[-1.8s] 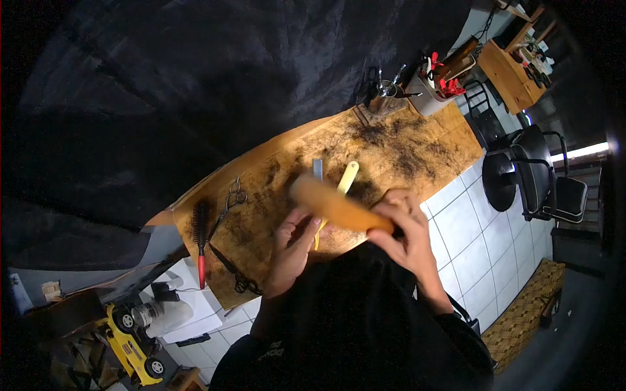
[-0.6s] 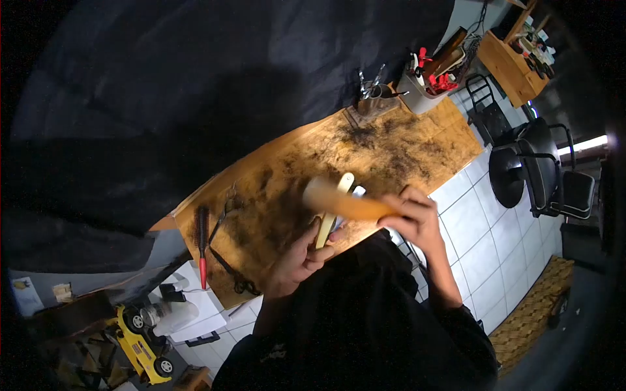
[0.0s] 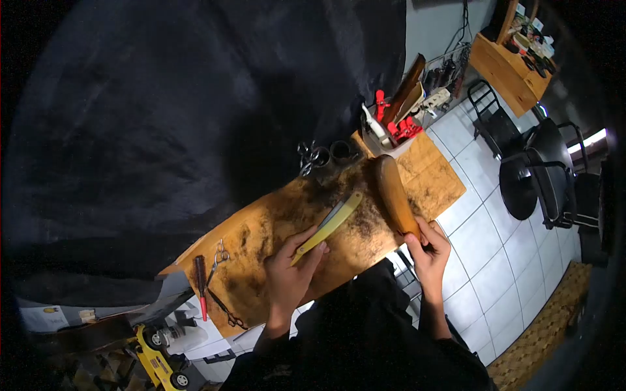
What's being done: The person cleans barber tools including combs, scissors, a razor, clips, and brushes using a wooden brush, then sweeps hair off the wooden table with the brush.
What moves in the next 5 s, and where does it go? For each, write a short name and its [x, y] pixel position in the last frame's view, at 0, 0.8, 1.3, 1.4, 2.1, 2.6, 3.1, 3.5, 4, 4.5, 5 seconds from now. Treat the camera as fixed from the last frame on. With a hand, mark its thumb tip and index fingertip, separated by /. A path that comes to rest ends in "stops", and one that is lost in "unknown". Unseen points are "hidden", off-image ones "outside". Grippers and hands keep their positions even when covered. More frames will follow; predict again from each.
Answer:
wooden cleaning brush: [397, 200] [417, 157] [382, 140] [372, 131] [305, 230] [228, 297] [225, 298] [242, 323] [260, 292] [274, 287] [280, 269]
yellow straight razor: [331, 225] [330, 156] [329, 136] [327, 128] [316, 135] stops
black barber scissors: [226, 311] [226, 311] [226, 311] [226, 311] [226, 311] [226, 311] [222, 297] [223, 308] [236, 314] [257, 308] [259, 299]
left hand: [320, 245]/[313, 226] [336, 151]/[322, 146] [319, 144]/[309, 129] [324, 144]/[314, 130] [286, 270]/[281, 258] [226, 313]/[217, 312] [236, 310]/[232, 311] [218, 309]/[225, 301] [225, 311]/[246, 302] [248, 308]/[264, 297] [250, 299]/[262, 292]
right hand: [403, 237]/[413, 217] [406, 190]/[409, 174] [365, 179]/[365, 150] [358, 170]/[358, 145] [302, 265]/[304, 247] [243, 316]/[243, 305] [235, 321]/[238, 311] [251, 342]/[249, 323] [267, 316]/[276, 293] [285, 317]/[289, 294] [291, 301]/[297, 276]

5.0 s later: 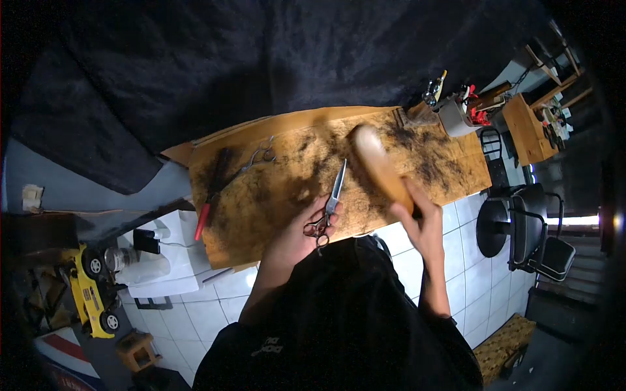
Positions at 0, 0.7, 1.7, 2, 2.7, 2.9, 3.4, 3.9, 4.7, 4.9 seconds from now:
wooden cleaning brush: [382, 172] [313, 255] [336, 232] [392, 149] [422, 147] [412, 148] [410, 161] [409, 155] [341, 217] [350, 238]
black barber scissors: [329, 207] [317, 197] [337, 187] [340, 195] [356, 215] [353, 203] [343, 201] [339, 191] [328, 171] [326, 177]
left hand: [321, 204]/[335, 200] [305, 180]/[334, 173] [328, 190]/[344, 180] [337, 205]/[343, 187] [328, 203]/[357, 211] [335, 207]/[353, 203] [330, 214]/[342, 202] [328, 202]/[339, 189] [300, 172]/[327, 168] [319, 191]/[323, 178]
right hand: [386, 211]/[395, 186] [341, 264]/[339, 232] [366, 243]/[364, 213] [395, 178]/[413, 160] [389, 181]/[398, 164] [392, 186]/[406, 165] [407, 194]/[425, 177] [404, 186]/[422, 167] [358, 238]/[365, 211] [369, 256]/[370, 222]

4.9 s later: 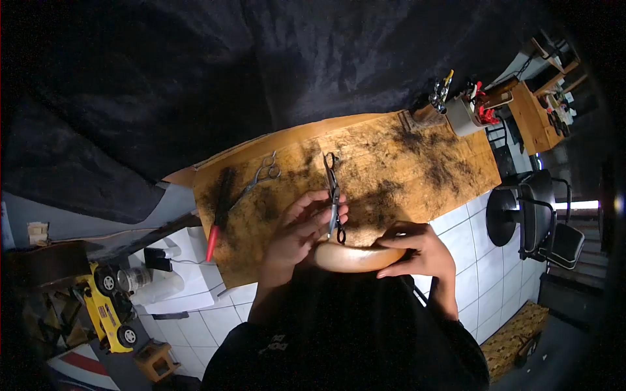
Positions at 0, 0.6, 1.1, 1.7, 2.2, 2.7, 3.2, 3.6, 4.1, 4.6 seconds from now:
wooden cleaning brush: [362, 258] [358, 225] [359, 219] [368, 251] [324, 280] [300, 291] [288, 300] [320, 279] [451, 204] [479, 199]
black barber scissors: [335, 196] [342, 202] [343, 201] [304, 191] [285, 209] [269, 220] [254, 226] [284, 238] [386, 244] [439, 202]
left hand: [328, 212]/[331, 197] [342, 235]/[347, 201] [336, 237]/[340, 191] [267, 184]/[306, 175] [244, 201]/[290, 192] [216, 211]/[273, 205] [223, 226]/[255, 207] [255, 222]/[309, 217] [365, 224]/[405, 235] [411, 180]/[443, 216]
right hand: [382, 275]/[381, 241] [378, 239]/[381, 219] [382, 236]/[384, 211] [390, 260]/[388, 234] [347, 291]/[344, 266] [323, 306]/[320, 279] [311, 312]/[310, 291] [335, 299]/[339, 272] [434, 230]/[441, 212] [459, 214]/[461, 210]

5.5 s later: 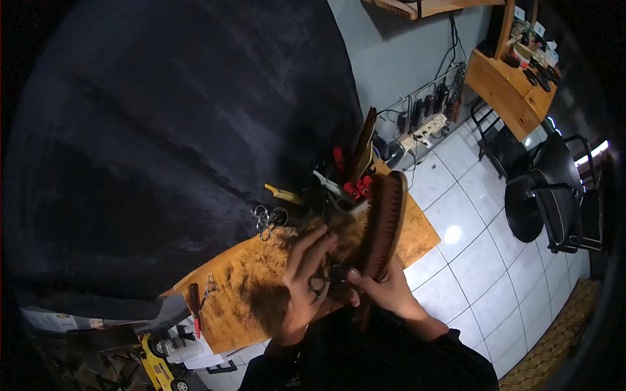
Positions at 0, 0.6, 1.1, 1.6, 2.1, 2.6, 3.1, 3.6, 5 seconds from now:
wooden cleaning brush: [382, 235] [406, 207] [406, 212] [401, 226] [318, 272] [239, 318] [204, 300] [215, 301] [235, 338]
black barber scissors: [328, 269] [286, 192] [307, 184] [315, 188] stops
silver thinning scissors: [206, 293] [206, 293] [206, 293] [206, 293] [206, 293] [206, 293] hidden hidden [256, 303]
left hand: [329, 261]/[327, 238] [311, 168]/[305, 172] [322, 160]/[313, 163] [322, 179]/[305, 163] [283, 304]/[279, 295] [225, 331]/[221, 327] [214, 335]/[213, 330] [224, 330]/[224, 322] [231, 313]/[249, 310]
right hand: [349, 274]/[351, 259] [369, 239]/[375, 223] [372, 244]/[375, 228] [370, 264]/[375, 243] [309, 304]/[315, 281] [249, 335]/[246, 321] [211, 296]/[201, 291] [221, 306]/[212, 292] [246, 352]/[240, 335]

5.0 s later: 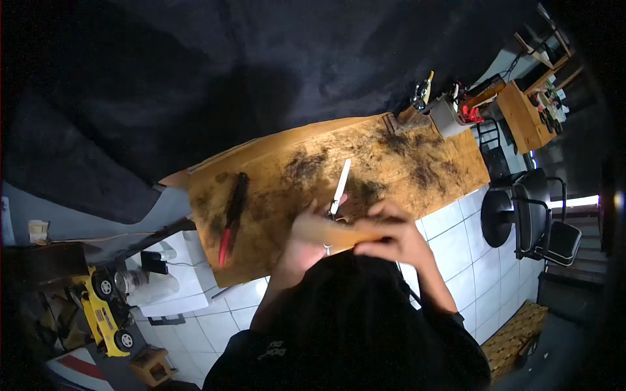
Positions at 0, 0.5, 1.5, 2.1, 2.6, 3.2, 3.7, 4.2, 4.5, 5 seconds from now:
wooden cleaning brush: [340, 234] [334, 259] [354, 252] [351, 269] [381, 198] [430, 187] [420, 211] [446, 203] [428, 202] [388, 207]
silver thinning scissors: [336, 200] [336, 202] [335, 200] [339, 208] [361, 206] [373, 219] [369, 206] [378, 219] [360, 204] [347, 198]
left hand: [315, 204]/[341, 203] [331, 207]/[344, 200] [337, 207]/[338, 193] [329, 203]/[362, 202] [362, 236]/[364, 210] [371, 234]/[377, 233] [378, 220]/[383, 221] [357, 214]/[361, 202] [367, 208]/[374, 200] [344, 196]/[357, 189]
right hand: [359, 254]/[357, 226] [360, 264]/[357, 239] [374, 267]/[373, 239] [370, 283]/[366, 255] [389, 222]/[401, 197] [428, 212]/[441, 195] [398, 239]/[405, 214] [417, 229]/[425, 217] [397, 222]/[404, 216] [392, 237]/[404, 207]

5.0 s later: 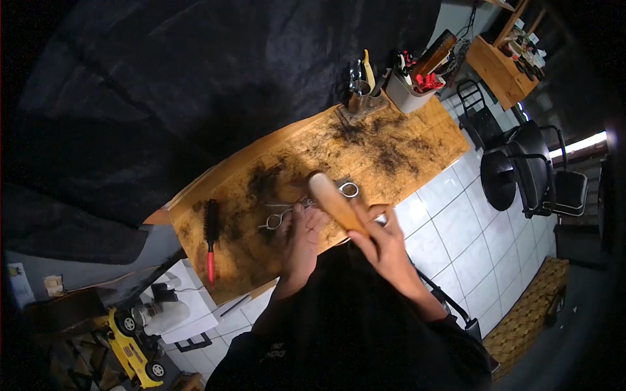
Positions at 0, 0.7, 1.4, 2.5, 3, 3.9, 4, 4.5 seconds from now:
wooden cleaning brush: [338, 207] [357, 203] [359, 196] [438, 161] [450, 104] [432, 117] [432, 117] [404, 141]
silver thinning scissors: [308, 203] [290, 202] [335, 218] [394, 163] [384, 113] [359, 70] stops
left hand: [294, 205]/[310, 194] [298, 210]/[295, 192] [328, 232]/[339, 209] [371, 179]/[363, 144] [394, 103]/[393, 94] [377, 61]/[374, 58] [379, 69]/[360, 52] [380, 140]/[361, 122]
right hand: [351, 236]/[356, 204] [365, 231]/[368, 201] [369, 222]/[370, 190] [415, 199]/[415, 177] [440, 130]/[433, 117] [430, 138]/[421, 129] [431, 139]/[421, 130] [400, 173]/[394, 153]

